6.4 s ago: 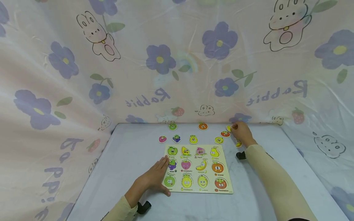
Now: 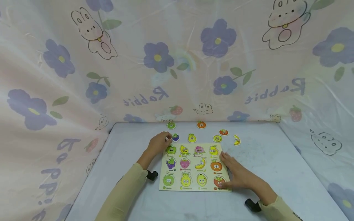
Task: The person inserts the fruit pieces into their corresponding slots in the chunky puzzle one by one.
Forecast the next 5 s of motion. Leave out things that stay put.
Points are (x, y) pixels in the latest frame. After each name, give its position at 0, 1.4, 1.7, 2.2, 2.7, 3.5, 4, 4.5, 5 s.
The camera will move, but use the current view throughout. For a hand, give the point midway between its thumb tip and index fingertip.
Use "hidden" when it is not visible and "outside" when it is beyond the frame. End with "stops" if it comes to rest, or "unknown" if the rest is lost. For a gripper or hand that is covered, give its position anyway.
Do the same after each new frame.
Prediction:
purple grape puzzle piece: (175, 138) (175, 137) (175, 137) (174, 136) (172, 138) (171, 147) (171, 154) (171, 162) (172, 163)
left hand: (173, 140) (177, 137) (177, 138) (176, 136) (173, 138) (172, 146) (174, 154) (173, 161) (173, 165)

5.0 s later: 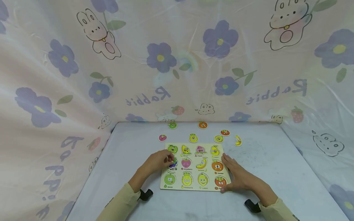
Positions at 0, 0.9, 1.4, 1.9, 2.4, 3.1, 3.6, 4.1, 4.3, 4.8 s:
left hand: (175, 164) (175, 163) (175, 164) (175, 161) (171, 152) (167, 141) (164, 137) stops

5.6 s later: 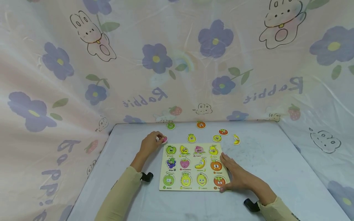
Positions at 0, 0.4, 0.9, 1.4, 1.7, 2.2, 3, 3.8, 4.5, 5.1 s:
pink strawberry puzzle piece: (164, 140) (167, 141) (171, 145) (176, 149) (179, 152) (184, 161) stops
left hand: (165, 139) (168, 141) (172, 145) (177, 149) (181, 153) (186, 161) (188, 164) (188, 164) (187, 165) (179, 163)

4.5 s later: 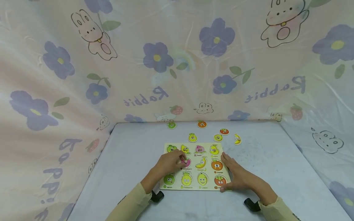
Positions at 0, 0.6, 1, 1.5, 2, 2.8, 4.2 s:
left hand: (187, 164) (179, 162) (176, 163) (172, 167) (171, 173) (171, 174) unknown
right hand: (223, 173) (223, 168) (227, 160) (233, 152) (239, 144) stops

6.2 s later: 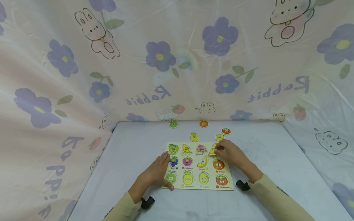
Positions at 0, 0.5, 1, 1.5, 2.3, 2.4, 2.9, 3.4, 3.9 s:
yellow banana puzzle piece: (214, 152) (209, 158) (204, 162) stops
right hand: (217, 152) (212, 158) (209, 163) (207, 165) (206, 166) (206, 166) (207, 159) (209, 145) (210, 136)

